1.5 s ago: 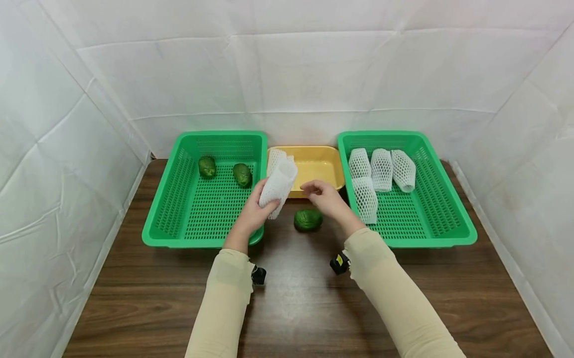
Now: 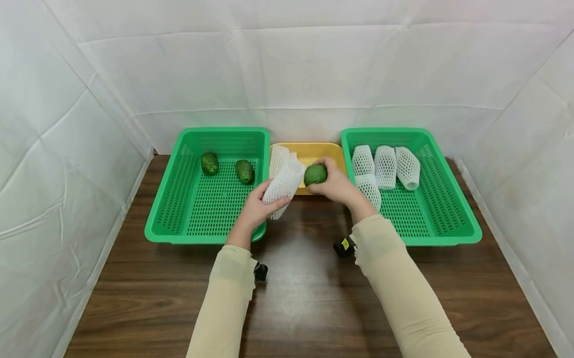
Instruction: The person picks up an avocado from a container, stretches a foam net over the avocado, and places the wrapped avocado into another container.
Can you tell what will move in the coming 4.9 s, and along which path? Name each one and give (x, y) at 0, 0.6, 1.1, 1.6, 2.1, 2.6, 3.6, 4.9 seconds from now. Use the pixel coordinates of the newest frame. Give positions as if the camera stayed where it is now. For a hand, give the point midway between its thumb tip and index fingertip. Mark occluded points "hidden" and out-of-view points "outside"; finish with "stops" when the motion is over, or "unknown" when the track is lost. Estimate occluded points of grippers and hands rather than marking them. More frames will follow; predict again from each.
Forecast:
white foam net sleeve: (284, 186) (283, 187) (286, 188) (284, 192) (283, 196) (280, 202) (280, 194) (280, 189)
green avocado: (316, 175) (309, 153) (310, 157) (298, 165) (296, 170) (288, 178) (284, 182) (281, 185)
right hand: (312, 177) (320, 147) (314, 150) (304, 160) (303, 165) (296, 171) (294, 171) (289, 174)

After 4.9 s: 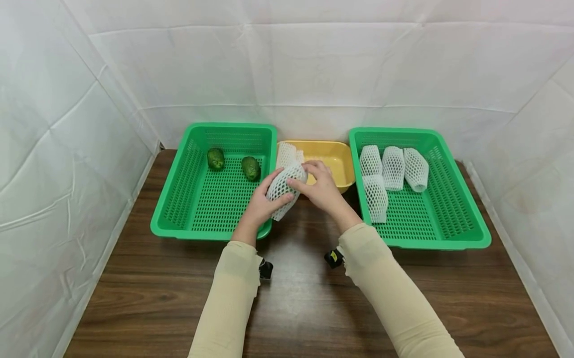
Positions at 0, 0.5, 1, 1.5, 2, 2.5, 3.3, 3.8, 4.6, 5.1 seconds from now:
white foam net sleeve: (286, 188) (286, 180) (318, 160) (396, 155) (401, 195) (397, 198) stops
green avocado: (288, 184) (286, 178) (318, 159) (396, 153) (401, 194) (397, 197) stops
right hand: (296, 172) (291, 177) (323, 155) (399, 146) (405, 186) (399, 193) (401, 186) (404, 182) (355, 179) (358, 184)

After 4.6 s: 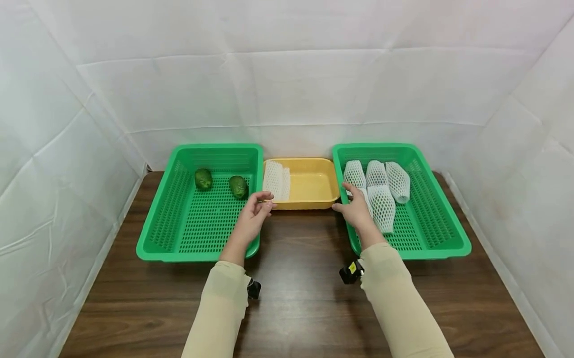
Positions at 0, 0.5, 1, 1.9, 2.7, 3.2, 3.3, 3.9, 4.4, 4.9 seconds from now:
green avocado: (238, 187) (238, 187) (238, 187) (239, 193) (234, 207) (238, 181) (242, 178) (274, 182) (289, 188) (297, 193)
left hand: (274, 197) (273, 198) (235, 152) (240, 189) (240, 205) (245, 180) (248, 176) (278, 181) (292, 188) (302, 192)

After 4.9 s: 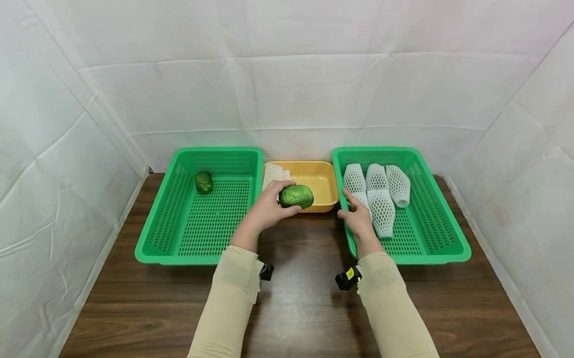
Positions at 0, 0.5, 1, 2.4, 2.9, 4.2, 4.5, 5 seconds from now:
green avocado: (296, 197) (301, 208) (304, 221) (305, 235) stops
white foam net sleeve: (274, 173) (274, 173) (274, 173) (274, 173) (274, 173) (258, 178) (264, 172) (267, 192)
left hand: (300, 195) (303, 206) (305, 218) (304, 221) (265, 207) (266, 207) (266, 207) (264, 200)
right hand: (342, 200) (342, 200) (342, 200) (342, 199) (337, 193) (281, 184) (291, 179) (297, 202)

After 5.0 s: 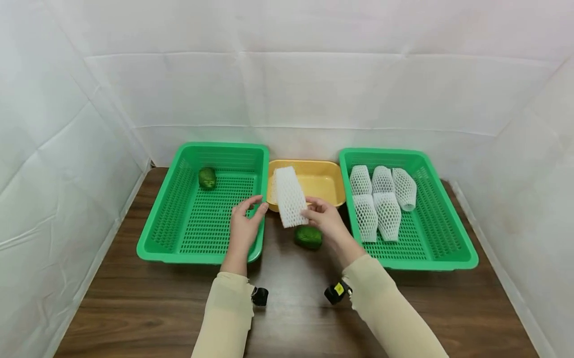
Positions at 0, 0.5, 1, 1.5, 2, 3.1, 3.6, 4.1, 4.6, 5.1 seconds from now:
green avocado: (308, 237) (308, 237) (308, 237) (308, 237) (307, 235) (308, 191) (306, 195) (299, 197) (291, 201) (284, 206)
white foam net sleeve: (291, 197) (282, 213) (284, 209) (268, 207) (262, 207) (280, 219) stops
left hand: (270, 199) (278, 208) (275, 205) (275, 204) (267, 201) (287, 212) (287, 212) (288, 211) stops
right hand: (303, 203) (293, 209) (301, 207) (307, 211) (311, 232) (319, 185) (313, 184) (306, 187) (301, 195) (298, 195)

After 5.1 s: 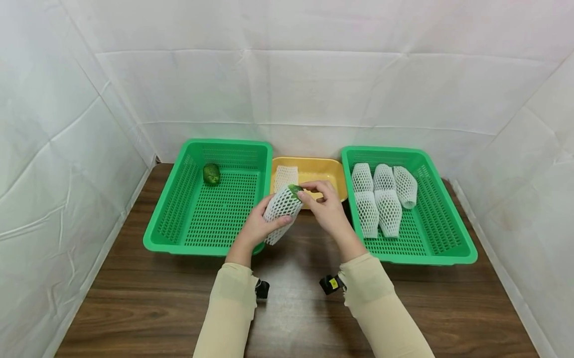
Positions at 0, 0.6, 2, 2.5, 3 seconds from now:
right hand: (301, 189) (297, 192) (289, 204) (293, 195) (290, 198)

